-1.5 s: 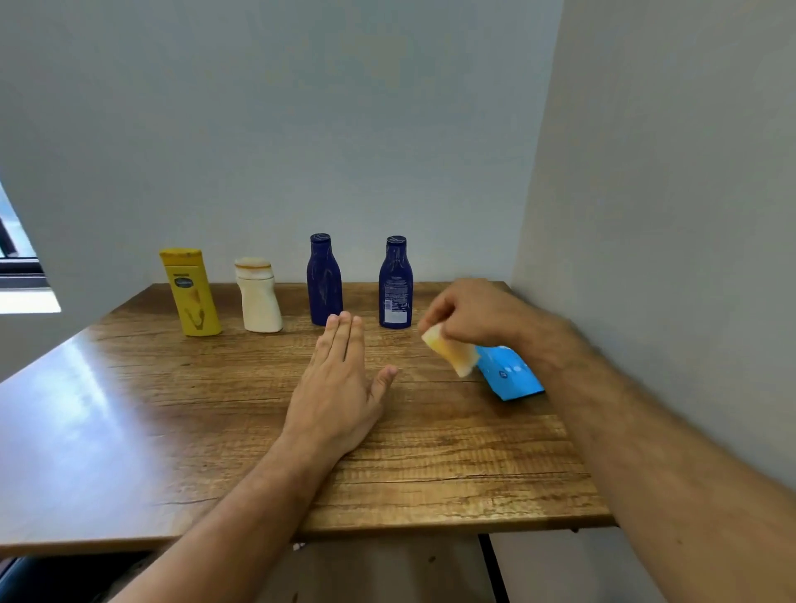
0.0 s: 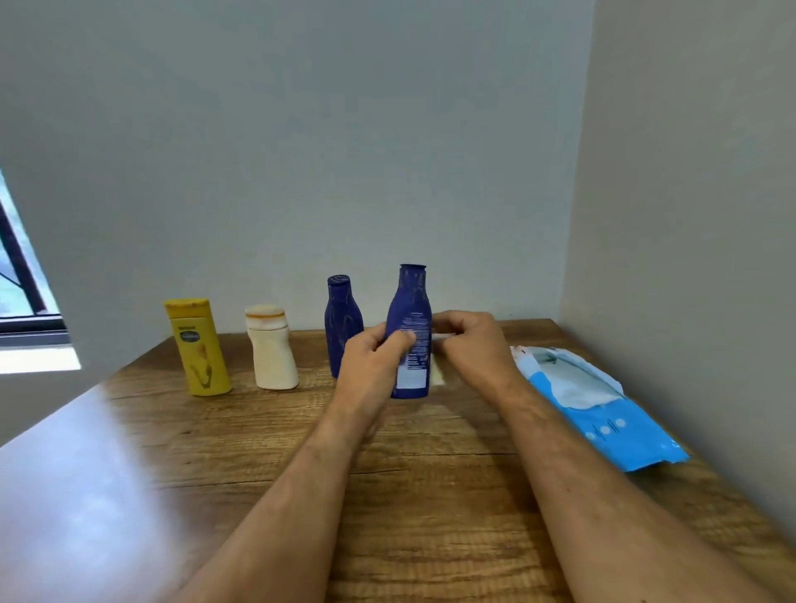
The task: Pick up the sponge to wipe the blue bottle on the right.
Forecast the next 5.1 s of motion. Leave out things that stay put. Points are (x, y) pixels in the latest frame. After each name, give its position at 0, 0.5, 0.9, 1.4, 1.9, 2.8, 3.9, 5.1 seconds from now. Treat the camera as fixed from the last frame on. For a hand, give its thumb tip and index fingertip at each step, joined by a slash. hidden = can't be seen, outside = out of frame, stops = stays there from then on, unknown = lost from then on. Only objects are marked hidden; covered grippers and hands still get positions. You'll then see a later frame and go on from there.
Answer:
dark blue lotion bottle: (409, 333) (350, 363) (347, 368) (345, 366) (349, 358) (334, 363) (336, 355) (344, 341)
yellow and white wipe (sponge): (437, 368) (404, 340) (374, 354) (356, 355) (362, 312) (327, 358) (338, 345) (343, 348)
left hand: (412, 333)/(423, 331) (352, 364)/(362, 344) (340, 352)/(364, 343) (334, 337)/(371, 339) (331, 327)/(371, 331) (316, 330)/(359, 330) (313, 338)/(355, 336) (324, 327)/(358, 325)
right hand: (428, 333)/(419, 316) (403, 318)/(389, 307) (379, 348)/(375, 323) (358, 339)/(367, 327) (373, 316)/(369, 300) (331, 370)/(315, 356) (351, 352)/(334, 326) (354, 350)/(335, 328)

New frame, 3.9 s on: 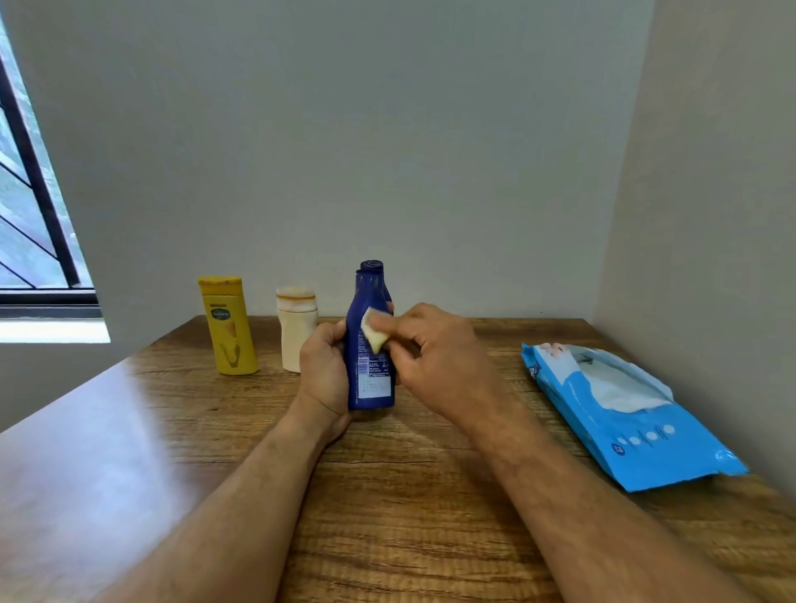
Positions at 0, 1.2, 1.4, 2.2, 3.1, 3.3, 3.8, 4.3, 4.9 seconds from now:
dark blue lotion bottle: (369, 341) (377, 327) (360, 325) (374, 328) (367, 331) (369, 334) (375, 335) (370, 327) (368, 327)
yellow and white wipe (sponge): (374, 329) (379, 333) (358, 383) (388, 322) (364, 360) (369, 341) (384, 325) (363, 368) (368, 362)
left hand: (346, 322)/(388, 322) (357, 312)/(392, 312) (340, 310)/(376, 307) (351, 310)/(385, 314) (351, 313)/(369, 296) (359, 307)/(383, 301) (375, 313)/(400, 316) (353, 309)/(384, 310) (348, 312)/(380, 315)
right hand: (386, 338)/(369, 310) (389, 336)/(370, 313) (364, 382)/(344, 369) (395, 321)/(383, 302) (374, 363)/(354, 345) (378, 342)/(362, 323) (393, 331)/(378, 314) (374, 367)/(351, 353) (372, 358)/(354, 346)

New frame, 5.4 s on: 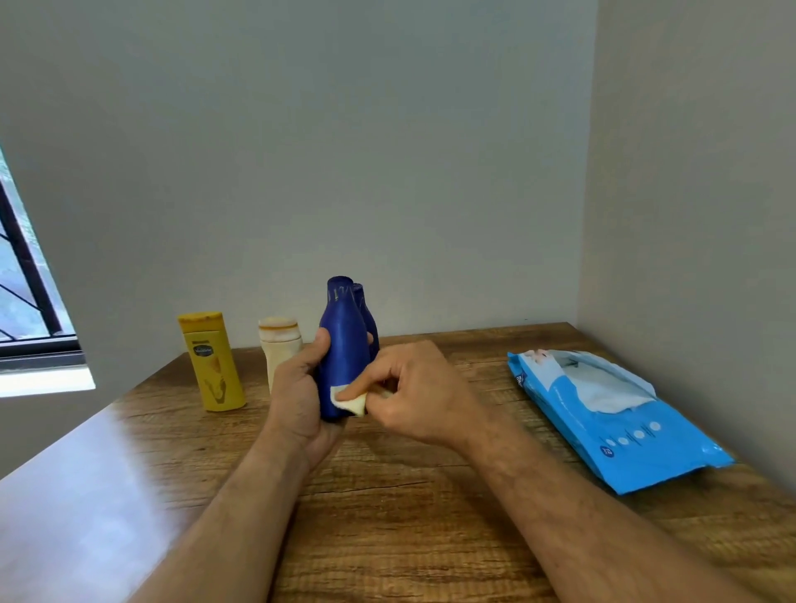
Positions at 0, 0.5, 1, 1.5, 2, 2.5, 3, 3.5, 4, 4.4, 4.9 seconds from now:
dark blue lotion bottle: (343, 349) (349, 361) (345, 360) (338, 350) (356, 356) (360, 370) (358, 373) (346, 375) (354, 355) (355, 357) (345, 353)
yellow and white wipe (sponge): (348, 400) (355, 384) (350, 388) (357, 385) (368, 351) (376, 335) (372, 338) (366, 350) (346, 388) (354, 380) (356, 373)
left hand: (330, 329)/(360, 330) (333, 339)/(356, 329) (332, 340)/(357, 330) (325, 331)/(326, 313) (343, 332)/(349, 318) (345, 340)/(368, 334) (343, 340)/(370, 343) (351, 345)/(378, 345) (335, 332)/(378, 336) (337, 336)/(367, 336) (322, 336)/(347, 333)
right hand: (357, 395)/(334, 386) (359, 381)/(342, 372) (351, 390)/(337, 376) (360, 386)/(343, 373) (377, 352)/(358, 337) (387, 338)/(367, 319) (379, 339)/(363, 323) (377, 352)/(359, 336) (358, 384)/(335, 369) (364, 378)/(343, 364) (368, 377)/(351, 365)

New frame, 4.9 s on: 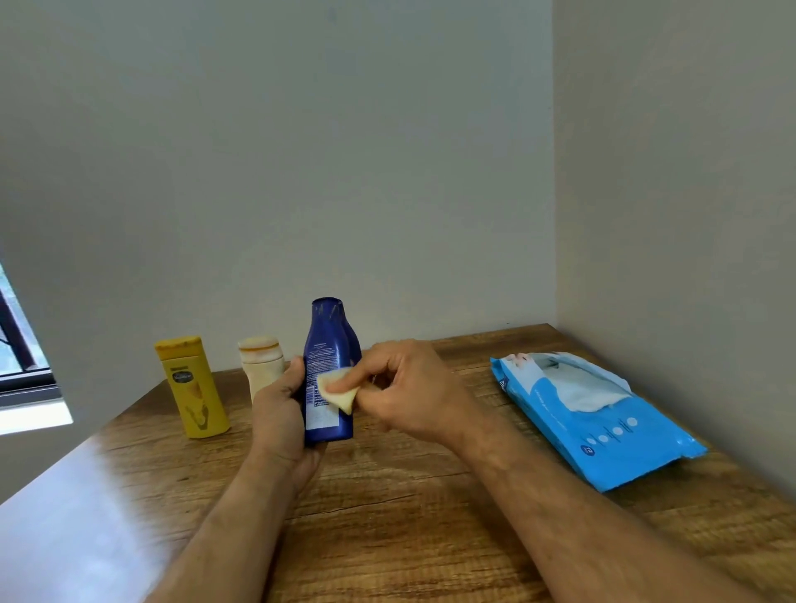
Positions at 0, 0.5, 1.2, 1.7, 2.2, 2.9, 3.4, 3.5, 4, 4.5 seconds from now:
dark blue lotion bottle: (327, 370) (335, 379) (350, 385) (349, 383) (344, 377) (342, 370) (357, 380) stops
yellow and white wipe (sponge): (337, 390) (346, 352) (360, 340) (348, 343) (364, 334) (375, 329) (370, 328) (374, 327) (362, 335) (380, 331)
left hand: (302, 355)/(328, 350) (322, 354)/(343, 341) (383, 387)/(362, 341) (385, 393)/(343, 326) (386, 391)/(330, 338) (372, 386)/(326, 333) (400, 396)/(353, 340) (388, 393)/(356, 340) (371, 377)/(374, 350) (375, 377)/(364, 335)
right hand: (350, 393)/(332, 383) (351, 357)/(340, 341) (364, 342)/(351, 328) (367, 347)/(347, 322) (372, 341)/(362, 316) (387, 332)/(377, 306) (382, 333)/(368, 310) (386, 331)/(374, 308) (373, 340)/(358, 313) (383, 330)/(375, 313)

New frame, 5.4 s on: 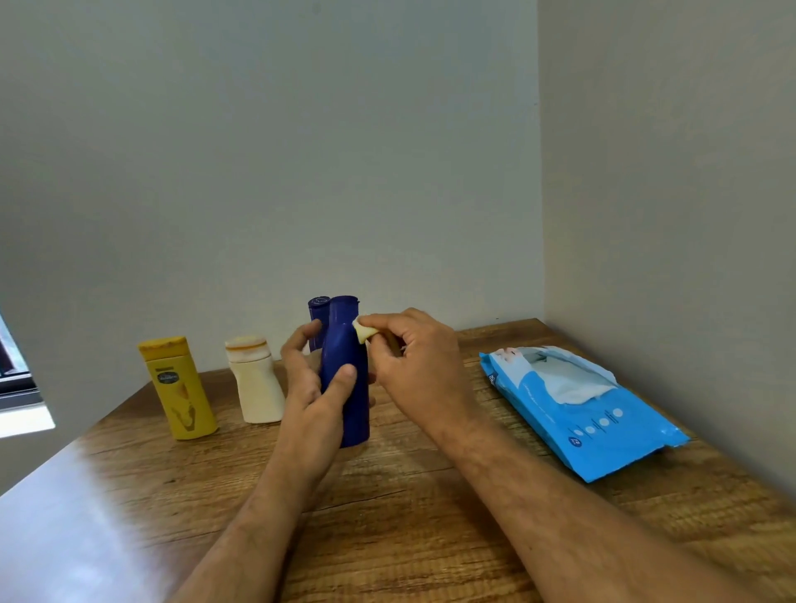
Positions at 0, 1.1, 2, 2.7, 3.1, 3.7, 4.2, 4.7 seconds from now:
yellow and white wipe (sponge): (364, 331) (357, 339) (341, 336) (348, 333) (353, 327) (373, 338) (369, 322) (352, 346)
left hand: (352, 369)/(331, 322) (378, 383)/(324, 335) (383, 391)/(339, 340) (385, 390)/(340, 337) (380, 385)/(339, 337) (377, 386)/(350, 338) (332, 362)/(359, 344) (320, 343)/(351, 348)
right hand: (374, 330)/(360, 311) (370, 339)/(353, 314) (352, 337)/(340, 314) (356, 332)/(347, 317) (359, 327)/(353, 312) (369, 334)/(363, 322) (373, 317)/(368, 311) (356, 345)/(352, 344)

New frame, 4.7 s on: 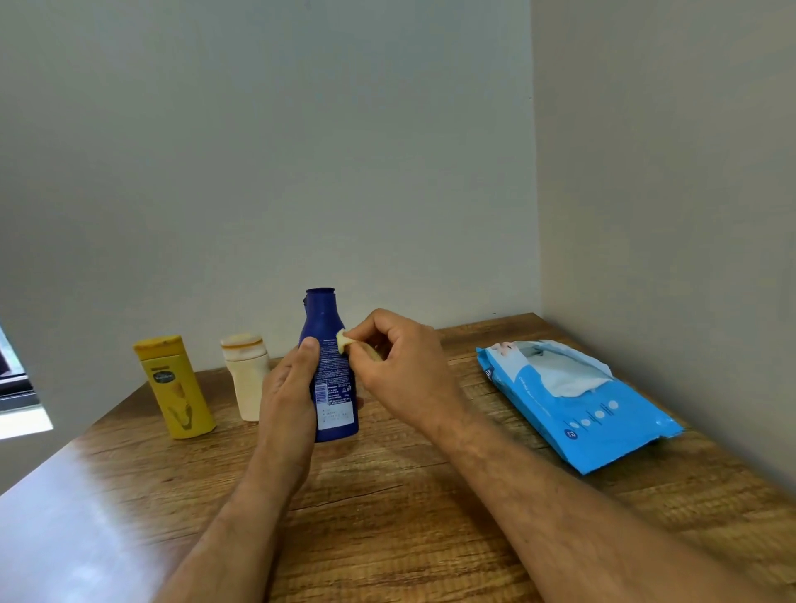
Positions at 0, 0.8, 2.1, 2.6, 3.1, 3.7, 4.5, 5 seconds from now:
dark blue lotion bottle: (328, 367) (353, 370) (335, 373) (332, 372) (312, 367) (321, 346) (346, 352) (322, 366)
yellow and white wipe (sponge): (347, 342) (369, 312) (350, 332) (338, 341) (327, 403) (352, 334) (366, 327) (359, 350)
left hand: (315, 340)/(346, 345) (360, 356)/(362, 322) (311, 349)/(345, 354) (316, 345)/(343, 347) (290, 342)/(320, 344) (324, 353)/(317, 323) (359, 379)/(347, 324) (356, 373)/(335, 352)
right hand: (351, 342)/(347, 340) (373, 313)/(369, 307) (351, 334)/(347, 329) (338, 342)/(337, 338) (325, 403)/(322, 396) (349, 332)/(347, 332) (361, 317)/(362, 326) (344, 324)/(339, 333)

